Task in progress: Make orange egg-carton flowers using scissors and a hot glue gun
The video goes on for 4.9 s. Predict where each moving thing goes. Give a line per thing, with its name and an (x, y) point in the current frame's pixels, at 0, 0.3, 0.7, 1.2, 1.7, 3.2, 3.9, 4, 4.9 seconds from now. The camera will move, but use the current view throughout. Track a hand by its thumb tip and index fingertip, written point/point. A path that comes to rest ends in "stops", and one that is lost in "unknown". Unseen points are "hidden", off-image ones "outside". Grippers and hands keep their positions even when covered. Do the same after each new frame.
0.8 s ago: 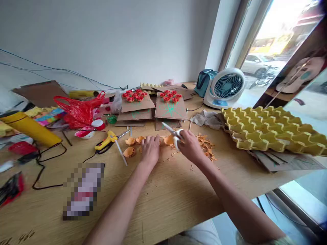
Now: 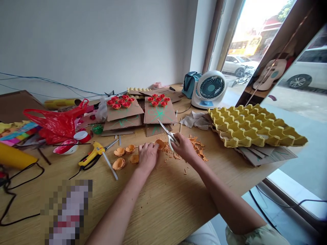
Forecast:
white-handled scissors: (169, 135) (186, 139) (186, 137) (201, 135) (204, 140) stops
thin wooden stick: (141, 144) (141, 144) (141, 144) (141, 144) (141, 144) hidden (149, 128) (154, 130) (151, 155)
left hand: (156, 149)/(158, 148) (154, 151)/(156, 148) (162, 149)/(164, 147) (162, 151)/(166, 147) (162, 150)/(166, 145) unknown
right hand: (171, 142)/(172, 141) (189, 144)/(190, 143) (189, 143)/(191, 141) (202, 140)/(205, 138) (185, 138)/(185, 139) (178, 134)/(180, 136) (179, 133)/(178, 134) (174, 134)/(172, 132) (172, 155)/(171, 156)

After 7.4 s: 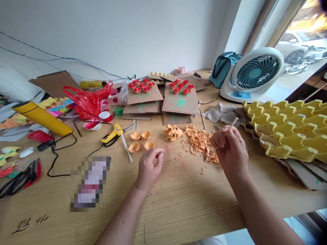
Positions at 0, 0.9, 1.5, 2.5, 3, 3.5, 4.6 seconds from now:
thin wooden stick: (229, 129) (194, 152) (199, 151) (205, 114) (209, 120) stops
thin wooden stick: (202, 116) (202, 116) (202, 116) (202, 116) (201, 118) (206, 100) (186, 138)
orange egg-carton petal cup: (134, 147) (134, 147) (134, 147) (134, 147) (134, 147) (132, 147) (169, 173)
left hand: (160, 154)/(164, 153) (151, 149)/(152, 150) (149, 148)/(151, 149) (151, 150)/(153, 150) (151, 149)/(154, 151) (148, 146)/(151, 146) (169, 156)/(173, 164)
right hand: (226, 130)/(223, 134) (189, 153)/(184, 157) (186, 151)/(182, 154) (203, 113)/(206, 110) (200, 115)/(203, 113) (208, 102)/(205, 105) (187, 138)/(185, 138)

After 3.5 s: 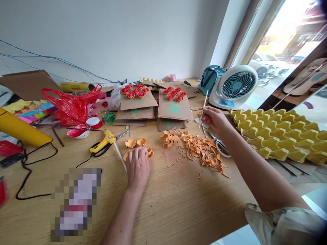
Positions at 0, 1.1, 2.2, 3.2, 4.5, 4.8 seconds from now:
thin wooden stick: (203, 109) (189, 144) (188, 146) (184, 156) (176, 156) (169, 148)
orange egg-carton petal cup: (127, 156) (170, 181) (165, 183) (161, 176) (157, 172) (147, 167)
left hand: (146, 154)/(149, 153) (170, 163)/(173, 171) (164, 161)/(163, 176) (161, 161)/(165, 162) (156, 158)/(158, 161) (147, 155)/(146, 157)
right hand: (203, 110)/(199, 112) (189, 144)/(185, 145) (180, 149)/(178, 159) (176, 160)/(173, 158) (178, 156)/(177, 155) (191, 143)/(191, 143)

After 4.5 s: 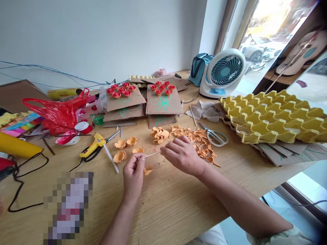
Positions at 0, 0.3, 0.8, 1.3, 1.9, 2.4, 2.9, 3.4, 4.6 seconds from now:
thin wooden stick: (194, 116) (194, 116) (194, 116) (194, 116) (194, 116) (194, 116) (192, 111) (189, 104) (155, 162)
thin wooden stick: (162, 152) (154, 145) (158, 143) (165, 151) (188, 114) (193, 106) (194, 111) (196, 119) (196, 119)
orange egg-carton petal cup: (148, 170) (138, 166) (141, 166) (149, 166) (151, 159) (151, 159) (153, 160) (152, 159) (156, 162)
left hand: (143, 156)/(146, 159) (133, 154)/(133, 157) (134, 154)/(136, 156) (141, 154)/(146, 156) (151, 156)/(150, 161) (151, 156)/(151, 162) (153, 157)/(152, 163) (151, 157)/(151, 162) (154, 160)/(156, 160)
right hand: (164, 152)/(164, 151) (175, 137)/(176, 137) (179, 133)/(179, 132) (163, 153)/(159, 156) (191, 119)/(189, 119) (192, 107)/(193, 106) unknown

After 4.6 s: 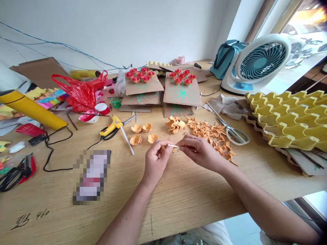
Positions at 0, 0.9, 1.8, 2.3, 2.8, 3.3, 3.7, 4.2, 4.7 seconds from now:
thin wooden stick: (179, 147) (183, 146) (223, 103) (223, 110) stops
thin wooden stick: (216, 113) (216, 113) (216, 113) (221, 106) (174, 143) (180, 147) (185, 146) (199, 152) (199, 152)
orange egg-carton petal cup: (173, 149) (173, 149) (173, 146) (174, 146) (164, 150) (170, 150) (173, 151) (175, 151) (171, 151)
left hand: (171, 146)/(174, 147) (170, 147)/(172, 150) (171, 148)/(173, 150) (171, 148)/(173, 151) (161, 142)/(166, 143) (167, 145)/(171, 146) (169, 150)/(175, 146) (176, 153)/(177, 139) (169, 151)/(175, 147)
right hand: (180, 148)/(175, 151) (179, 148)/(180, 152) (212, 105)/(213, 105) (215, 100)/(214, 102) (180, 146)/(180, 147) (181, 147)/(177, 148) (183, 147)/(184, 150) (183, 150)/(177, 151) (186, 151)/(176, 145)

